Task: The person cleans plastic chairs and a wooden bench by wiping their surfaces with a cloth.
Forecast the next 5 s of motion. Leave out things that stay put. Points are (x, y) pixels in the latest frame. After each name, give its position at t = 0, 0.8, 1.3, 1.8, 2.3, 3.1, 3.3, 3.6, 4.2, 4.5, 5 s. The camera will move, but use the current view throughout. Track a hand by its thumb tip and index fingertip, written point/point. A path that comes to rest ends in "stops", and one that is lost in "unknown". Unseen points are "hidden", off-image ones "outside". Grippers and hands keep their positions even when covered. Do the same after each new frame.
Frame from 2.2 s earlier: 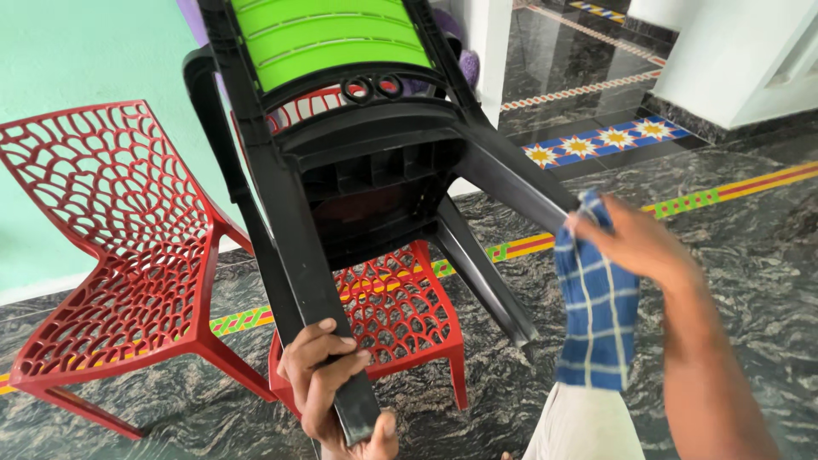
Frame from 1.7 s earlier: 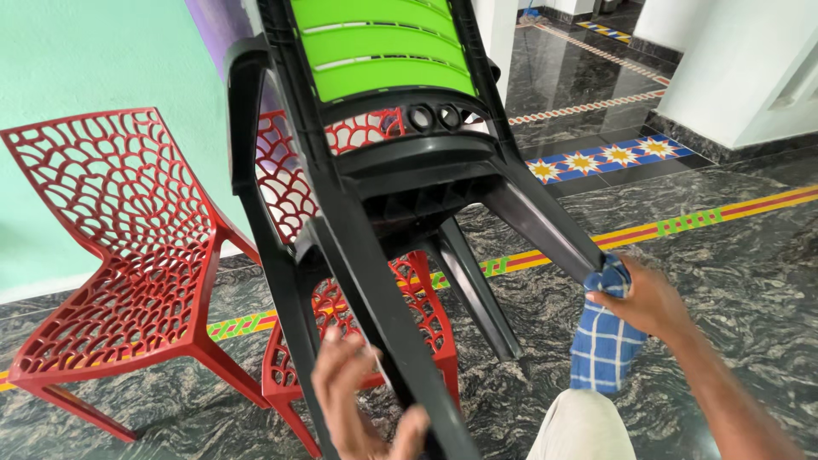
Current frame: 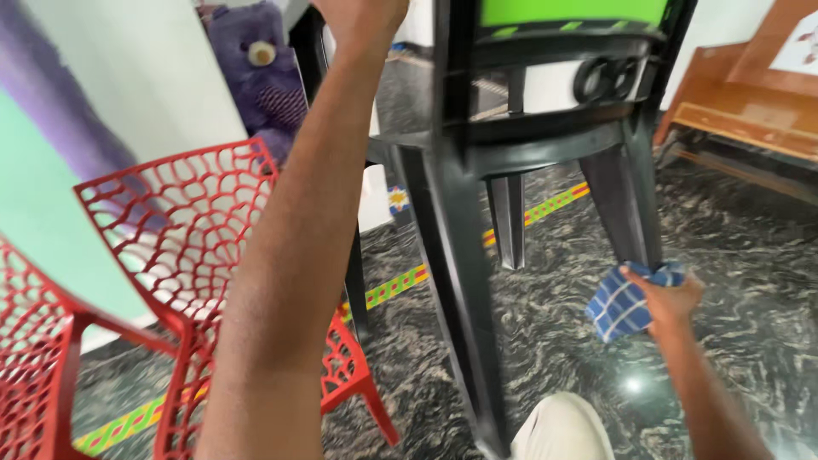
black plastic armchair with green backrest: (537, 121) (441, 202) (444, 216) (456, 226) (468, 217) (466, 230) (457, 221) (471, 225) (461, 226) (474, 228) (466, 209)
blue checked cloth: (626, 302) (522, 339) (507, 342) (523, 332) (580, 162) (462, 157) (520, 158) (580, 148) (524, 197) (591, 168) (474, 210)
left hand: outside (324, 194)/(316, 177) (313, 207)/(319, 193) (377, 204)/(367, 194) (396, 210)/(384, 210) (403, 229)/(388, 215) (404, 229)/(396, 217) (415, 236)/(400, 221) (420, 240)/(398, 231) (429, 256)/(400, 232) (385, 156)/(411, 170)
right hand: (625, 269)/(648, 270) (523, 312)/(550, 309) (505, 313)/(530, 307) (529, 307)/(538, 300) (597, 161)/(601, 153) (429, 185)/(426, 154) (489, 179)/(500, 151) (564, 147)/(580, 135) (493, 194)/(509, 178) (589, 159)/(601, 154) (433, 206)/(441, 192)

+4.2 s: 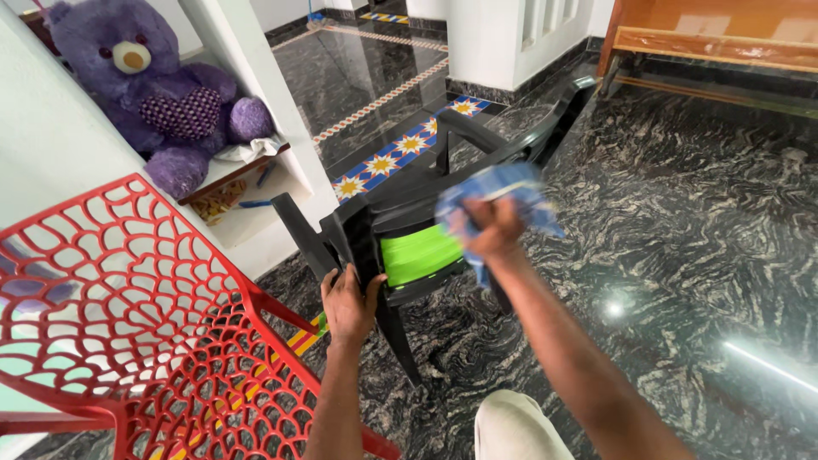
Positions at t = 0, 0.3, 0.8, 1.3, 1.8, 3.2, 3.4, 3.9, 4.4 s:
black plastic armchair with green backrest: (428, 249) (444, 248) (432, 240) (411, 257) (410, 251) (404, 251) (400, 251) (394, 250) (399, 243)
blue checked cloth: (496, 208) (561, 156) (440, 235) (438, 233) (518, 182) (467, 207) (459, 196) (448, 224) (442, 208)
left hand: (384, 278)/(356, 270) (399, 293)/(358, 269) (315, 196)/(354, 204) (287, 188)/(306, 200) (282, 187)/(287, 189) (410, 167)/(366, 201) stops
right hand: (460, 211)/(474, 188) (558, 147)/(568, 138) (390, 239)/(397, 219) (431, 236)/(424, 222) (489, 196)/(503, 158) (442, 227)/(449, 188) (430, 223)/(441, 186) (433, 219)/(439, 189) (437, 179)/(451, 169)

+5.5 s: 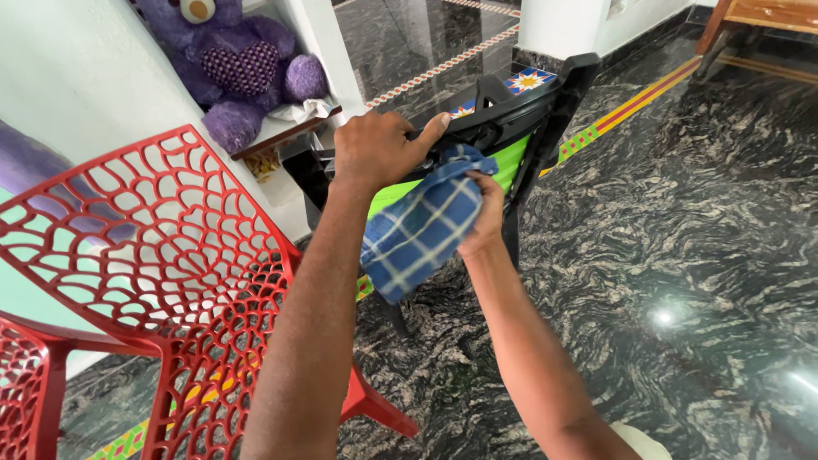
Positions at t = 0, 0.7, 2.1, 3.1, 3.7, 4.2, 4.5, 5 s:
black plastic armchair with green backrest: (435, 198) (445, 199) (443, 202) (442, 199) (449, 194) (444, 206) (447, 199) (451, 195)
blue checked cloth: (424, 226) (437, 251) (447, 183) (437, 193) (436, 205) (572, 180) (457, 213) (445, 221)
left hand: (447, 123)/(404, 151) (448, 121)/(409, 150) (445, 124)/(413, 145) (450, 137)/(404, 141) (451, 142)/(397, 147) (455, 141)/(399, 156) (459, 137)/(401, 154) (461, 137)/(402, 156)
right hand: (444, 180)/(448, 166) (427, 216)/(424, 181) (421, 194)/(424, 163) (389, 200)/(435, 175) (432, 215)/(425, 188) (524, 158)/(546, 150) (411, 198)/(449, 190) (410, 217)/(439, 199)

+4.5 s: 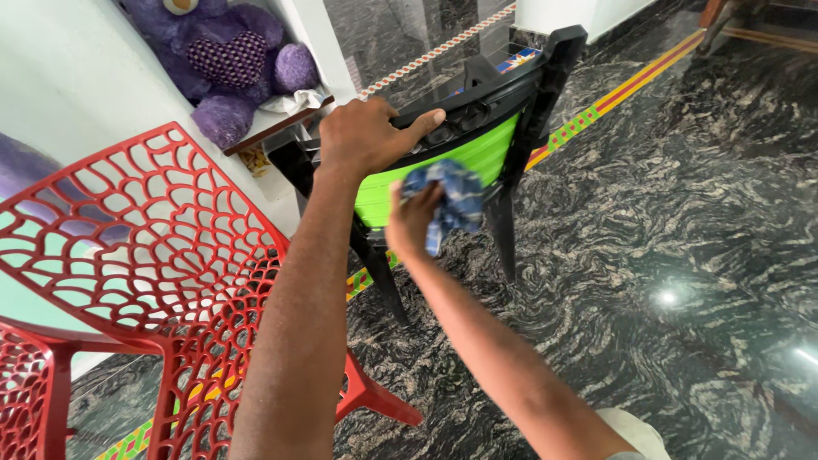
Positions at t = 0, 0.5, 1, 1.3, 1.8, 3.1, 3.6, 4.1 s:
black plastic armchair with green backrest: (432, 185) (435, 182) (428, 186) (432, 182) (431, 179) (436, 221) (427, 216) (425, 214)
blue checked cloth: (446, 199) (434, 208) (475, 204) (395, 230) (505, 191) (586, 179) (582, 194) (541, 210)
left hand: (441, 121)/(384, 142) (443, 121)/(385, 144) (442, 119)/(388, 139) (442, 116)/(387, 140) (444, 117)/(389, 138) (356, 147)/(340, 145) (345, 137)/(331, 134) (350, 139)/(335, 142)
right hand: (398, 186)/(438, 177) (398, 205)/(428, 186) (463, 176)/(471, 180) (371, 221)/(404, 210) (485, 185)/(504, 183) (570, 185)/(569, 172) (544, 213)/(552, 192) (489, 193)/(514, 174)

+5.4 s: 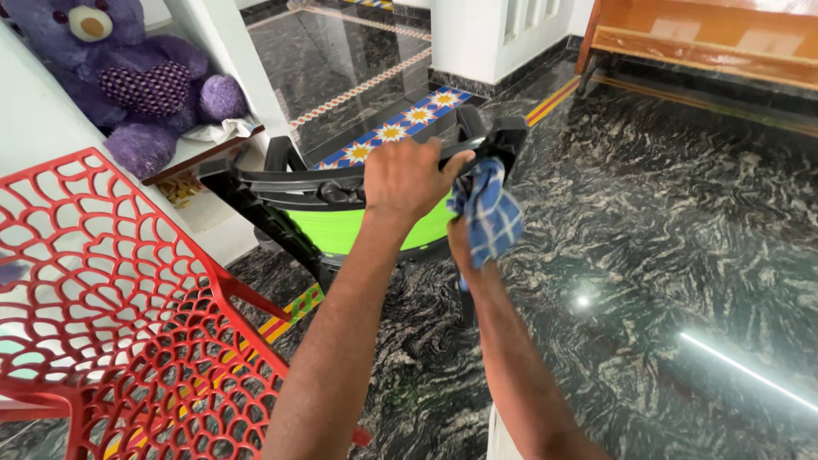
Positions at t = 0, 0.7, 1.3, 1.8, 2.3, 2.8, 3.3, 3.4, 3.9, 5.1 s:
blue checked cloth: (486, 212) (467, 208) (477, 198) (446, 305) (479, 268) (456, 226) (450, 243) (442, 243) (457, 240) (348, 274)
left hand: (471, 157)/(426, 162) (464, 151)/(423, 160) (464, 151)/(422, 160) (464, 152)/(421, 162) (463, 152)/(421, 161) (462, 151)/(420, 162) (455, 154)/(415, 164) (456, 154)/(415, 163) (456, 154)/(415, 163) (434, 152)/(405, 159)
right hand: (462, 205)/(473, 179) (453, 214)/(477, 178) (467, 204)/(470, 177) (448, 266)/(473, 280) (467, 215)/(474, 202) (462, 220)/(474, 187) (461, 221)/(472, 222) (456, 226)/(468, 226) (474, 217)/(480, 219) (330, 257)/(333, 230)

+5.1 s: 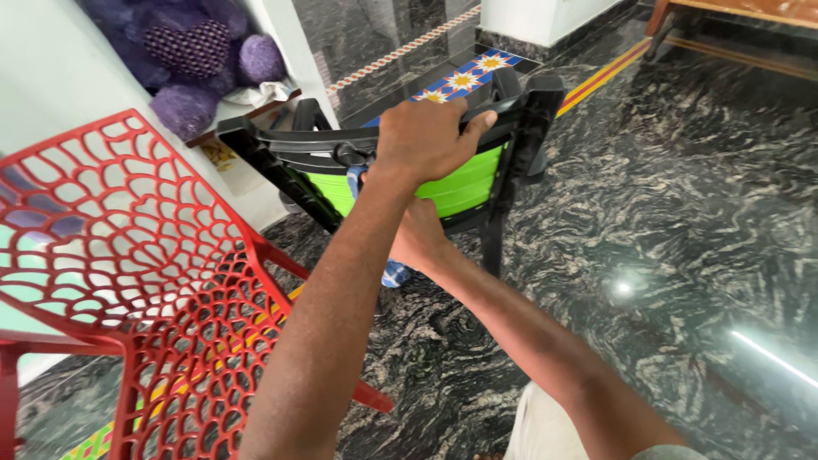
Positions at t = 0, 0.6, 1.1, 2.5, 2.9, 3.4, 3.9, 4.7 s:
black plastic armchair with green backrest: (409, 192) (402, 189) (401, 187) (385, 222) (383, 219) (346, 218) (345, 211) (349, 202)
blue checked cloth: (383, 243) (308, 217) (317, 236) (603, 362) (602, 328) (522, 266) (405, 279) (424, 239)
left hand: (492, 118)/(456, 125) (490, 115)/(460, 118) (496, 115)/(461, 113) (380, 297)/(362, 283) (464, 276)/(446, 248) (284, 241)/(234, 243) (296, 241)/(223, 222) (267, 224)/(228, 203)
right hand: (367, 224)/(372, 196) (314, 213)/(316, 211) (317, 229)/(319, 193) (610, 350)/(612, 327) (600, 315)/(607, 320) (556, 227)/(539, 223) (397, 278)/(388, 255) (413, 250)/(409, 224)

